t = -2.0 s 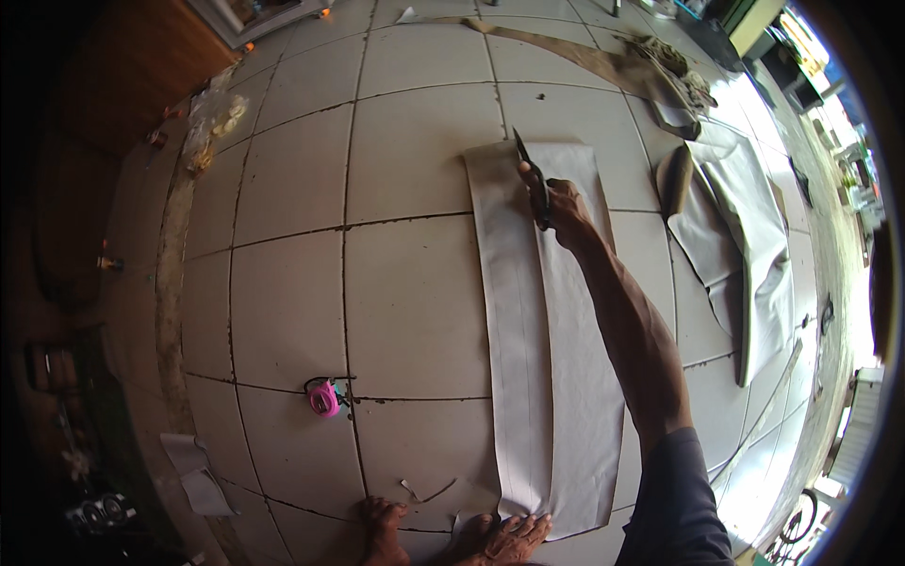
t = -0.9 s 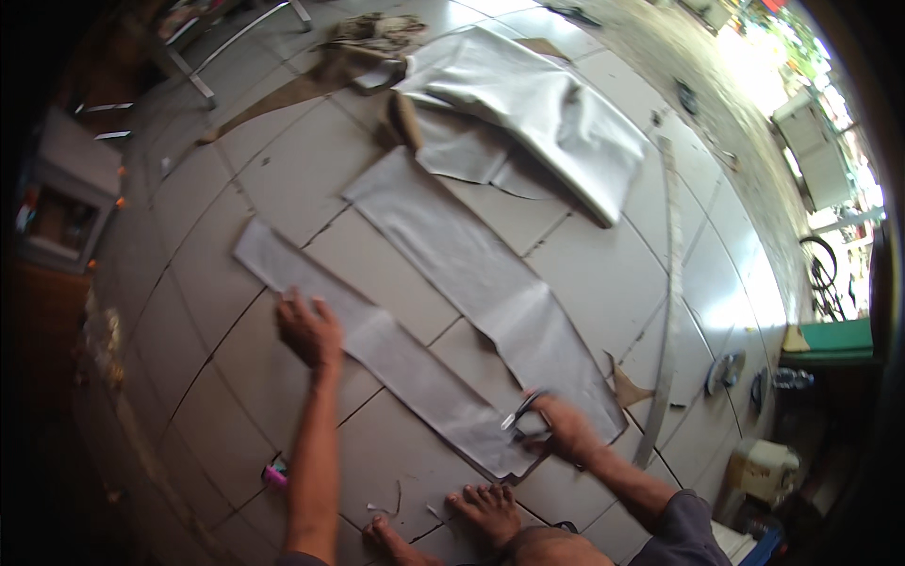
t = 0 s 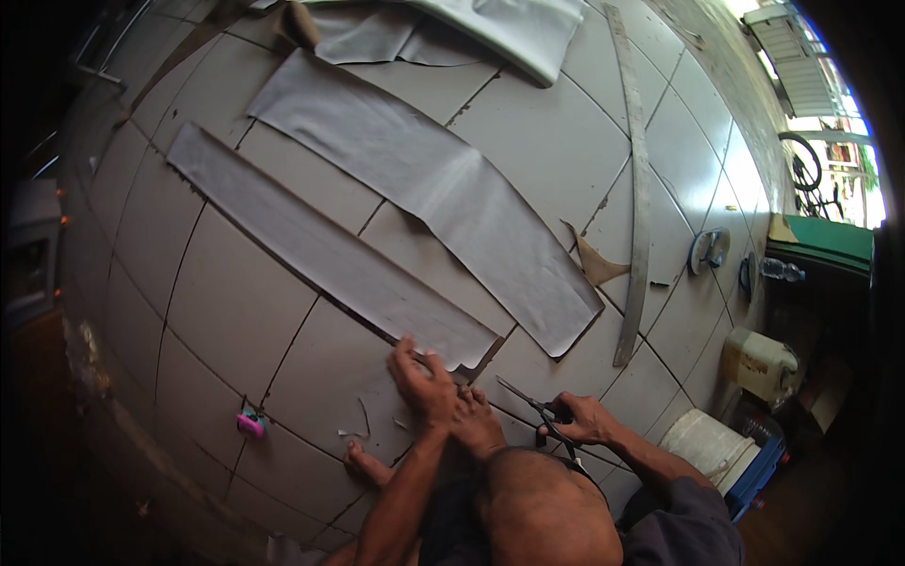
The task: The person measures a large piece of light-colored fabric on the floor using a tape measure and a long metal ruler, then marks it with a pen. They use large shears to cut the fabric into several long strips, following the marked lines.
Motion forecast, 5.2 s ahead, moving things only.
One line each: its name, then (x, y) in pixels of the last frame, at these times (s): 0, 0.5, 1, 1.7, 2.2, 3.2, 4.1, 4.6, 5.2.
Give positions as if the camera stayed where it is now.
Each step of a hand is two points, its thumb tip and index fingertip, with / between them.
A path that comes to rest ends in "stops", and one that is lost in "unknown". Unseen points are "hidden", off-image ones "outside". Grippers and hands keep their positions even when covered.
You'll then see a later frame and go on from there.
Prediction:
large black-handled shears: (542, 410) (534, 397) (543, 392) (533, 390) (530, 388) (521, 387) (505, 379) (499, 375) (495, 372)
left hand: (427, 354)/(408, 335) (447, 355)/(456, 364) (477, 355)/(473, 357) (476, 361)/(478, 362) (477, 361)/(478, 362) (483, 370)/(486, 371) (488, 378)/(494, 379) (493, 384)/(497, 384) (500, 386)/(500, 386)
right hand: (542, 431)/(559, 408) (528, 414)/(540, 396) (536, 405)/(551, 393) (530, 410)/(548, 395) (530, 410)/(546, 394) (521, 409)/(539, 394) (508, 402)/(528, 385) (502, 398)/(526, 382) (493, 392)/(515, 375)

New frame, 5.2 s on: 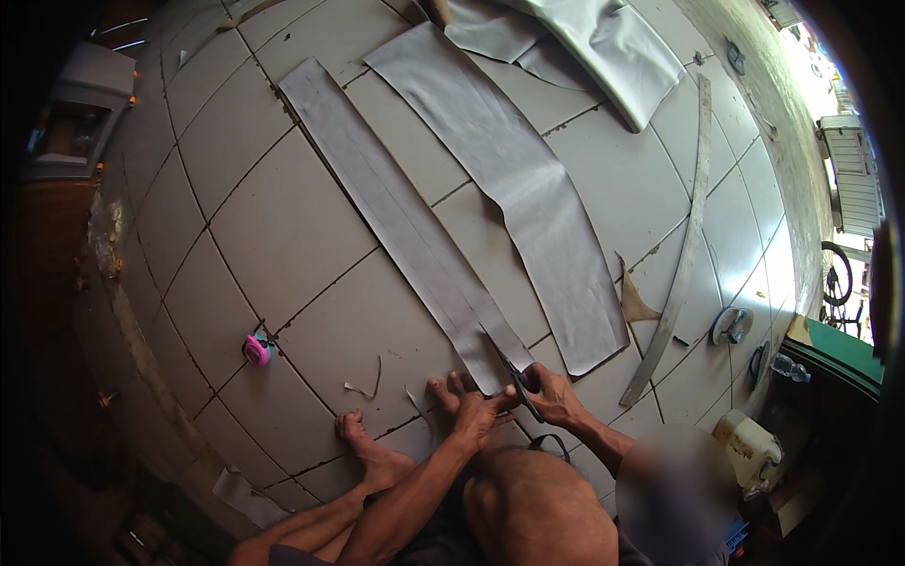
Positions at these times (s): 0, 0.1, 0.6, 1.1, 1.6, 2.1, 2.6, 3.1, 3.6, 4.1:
large black-handled shears: (513, 374) (512, 373) (508, 366) (502, 358) (504, 358) (501, 354) (502, 353) (495, 350) (490, 342) (482, 333)
left hand: (514, 389)/(510, 391) (514, 388)/(509, 391) (514, 397)/(514, 395) (517, 400)/(517, 396) (507, 401)/(500, 375) (513, 413)/(508, 381) (516, 407)/(509, 375) (520, 409)/(508, 390) (522, 408)/(510, 389) (522, 407)/(516, 382)
right hand: (508, 391)/(529, 384) (507, 391)/(529, 383) (501, 384)/(524, 381) (496, 377)/(521, 369) (500, 369)/(521, 379) (498, 369)/(517, 372) (497, 370)/(519, 374) (490, 363)/(513, 366) (482, 358)/(507, 358) (474, 348)/(502, 349)

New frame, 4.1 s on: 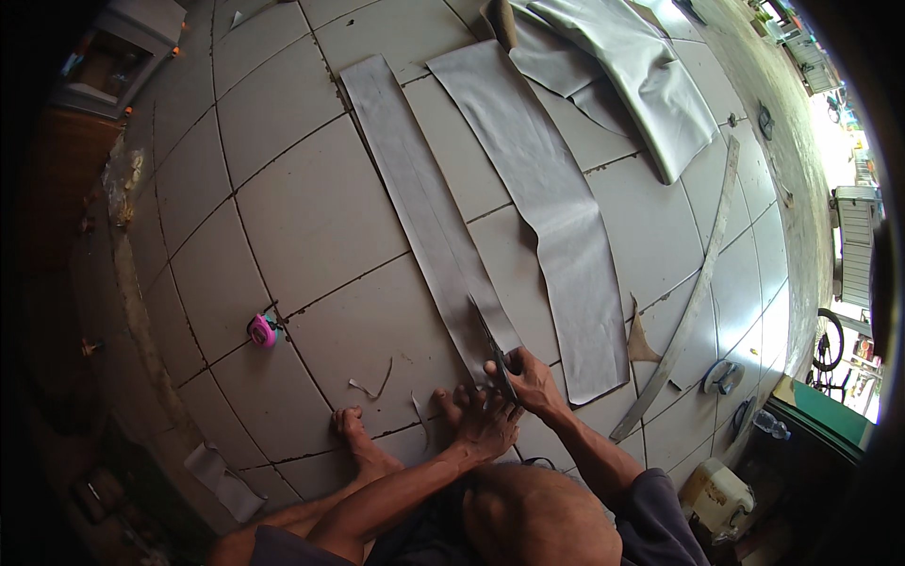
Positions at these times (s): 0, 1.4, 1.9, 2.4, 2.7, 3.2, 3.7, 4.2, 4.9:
large black-handled shears: (495, 351) (484, 320) (477, 306) (473, 293) (467, 284) (462, 266) (456, 256) (458, 251) (450, 240)
left hand: (518, 428)/(515, 403) (514, 425)/(526, 393) (515, 426)/(527, 393) (515, 423)/(530, 393) (515, 422)/(531, 393) (513, 422)/(529, 394) (521, 422)/(528, 392) (510, 359)/(501, 321) (512, 366)/(504, 323)
right hand: (487, 364)/(509, 369) (474, 326)/(494, 340) (466, 315)/(492, 329) (460, 298)/(484, 315) (457, 292)/(482, 308) (450, 271)/(479, 287) (446, 260)/(473, 282) (443, 254)/(470, 277) (435, 240)/(464, 263)

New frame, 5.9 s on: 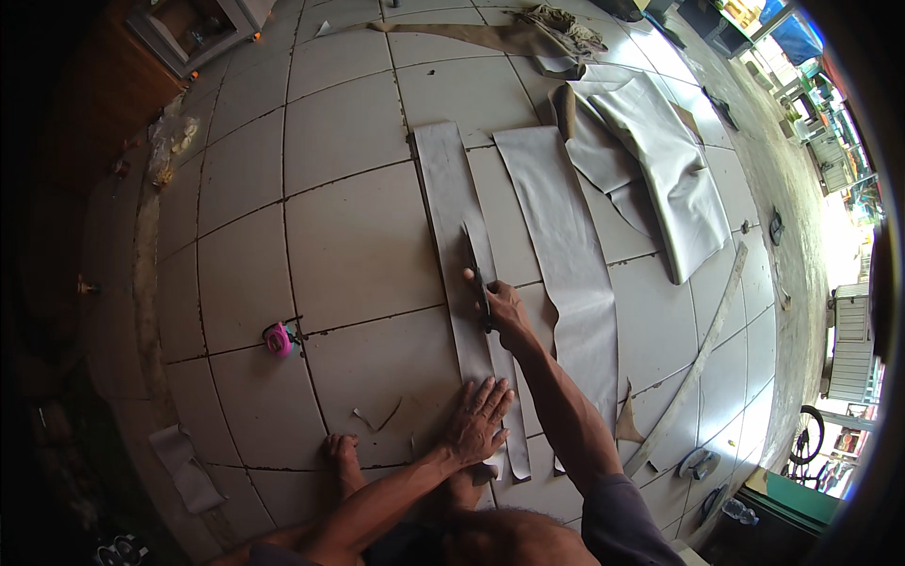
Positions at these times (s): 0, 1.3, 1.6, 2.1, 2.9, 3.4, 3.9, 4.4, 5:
large black-handled shears: (478, 279) (472, 255) (471, 245) (469, 237) (467, 219) (466, 203) (465, 190) (459, 180) (457, 176)
right hand: (468, 275)/(482, 304) (461, 254)/(474, 281) (461, 240)/(476, 273) (458, 230)/(471, 259) (457, 206)/(475, 249) (453, 194)/(469, 236) (450, 181)/(468, 226) (446, 171)/(464, 212) (441, 164)/(458, 205)

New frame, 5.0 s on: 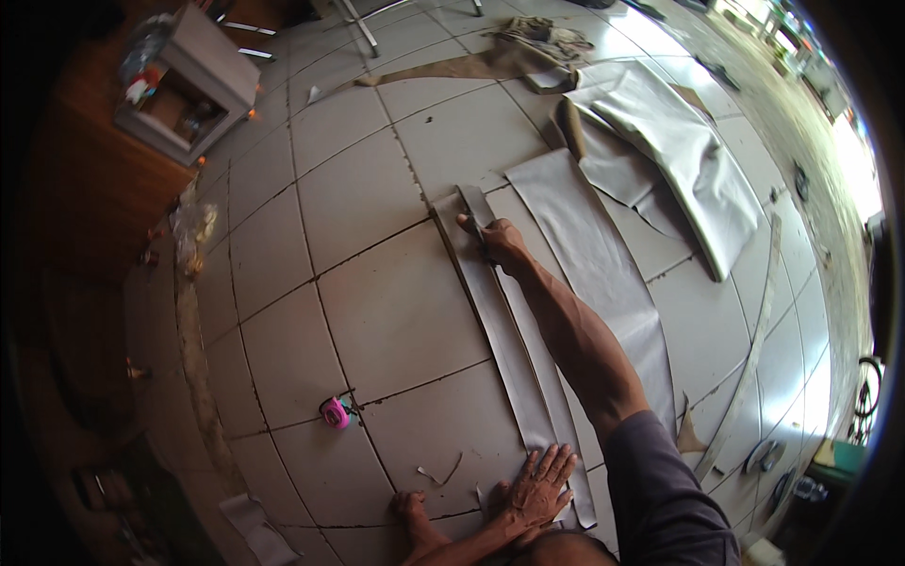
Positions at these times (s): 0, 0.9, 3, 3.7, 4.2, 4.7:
large black-handled shears: (477, 231) (732, 378) (701, 436) (575, 537) (573, 532) (572, 529)
long silver fabric strip: (505, 345) (486, 338) (510, 324) stops
narrow silver fabric strip: (536, 342) (528, 305) (683, 289) stops
left hand: (570, 493)/(574, 455) (475, 294)/(464, 260) (551, 485)/(552, 490) stops
right hand: (459, 217)/(486, 253) (542, 395)/(553, 383) (703, 449)/(696, 446) (567, 550)/(575, 547) (563, 547)/(573, 543) (559, 543)/(572, 539)

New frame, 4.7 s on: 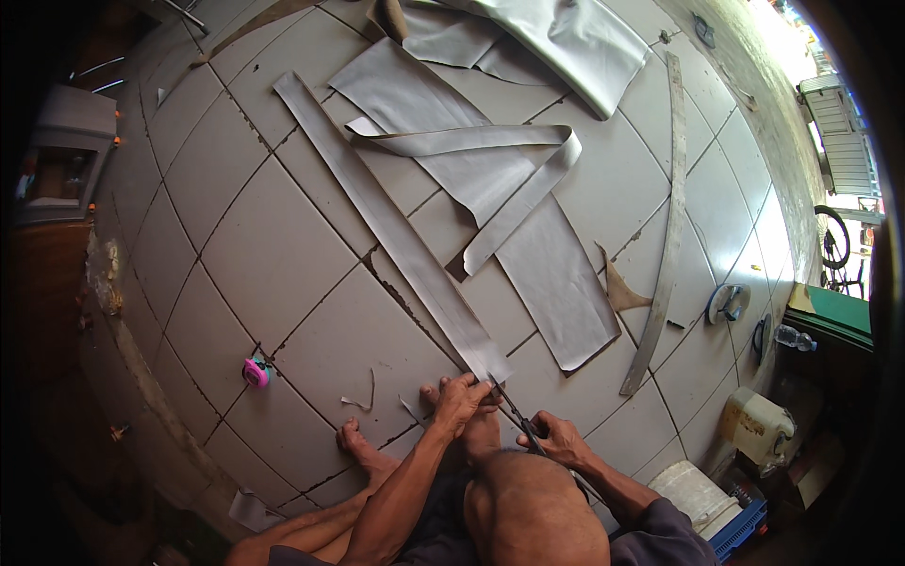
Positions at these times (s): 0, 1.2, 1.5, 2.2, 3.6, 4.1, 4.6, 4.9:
large black-handled shears: (523, 422) (522, 414) (521, 413) (518, 413) (496, 387) (497, 384) stops
left hand: (488, 381)/(494, 382) (475, 363)/(477, 361) (474, 365)/(477, 362) (473, 365)/(478, 361) (477, 373)/(478, 371) (453, 338)/(455, 341) stops
right hand: (514, 440)/(533, 432) (513, 429)/(529, 422) (513, 425)/(524, 424) (508, 425)/(521, 423) (492, 403)/(510, 396) (493, 405)/(514, 397) (489, 402)/(510, 396) (486, 399)/(507, 396)

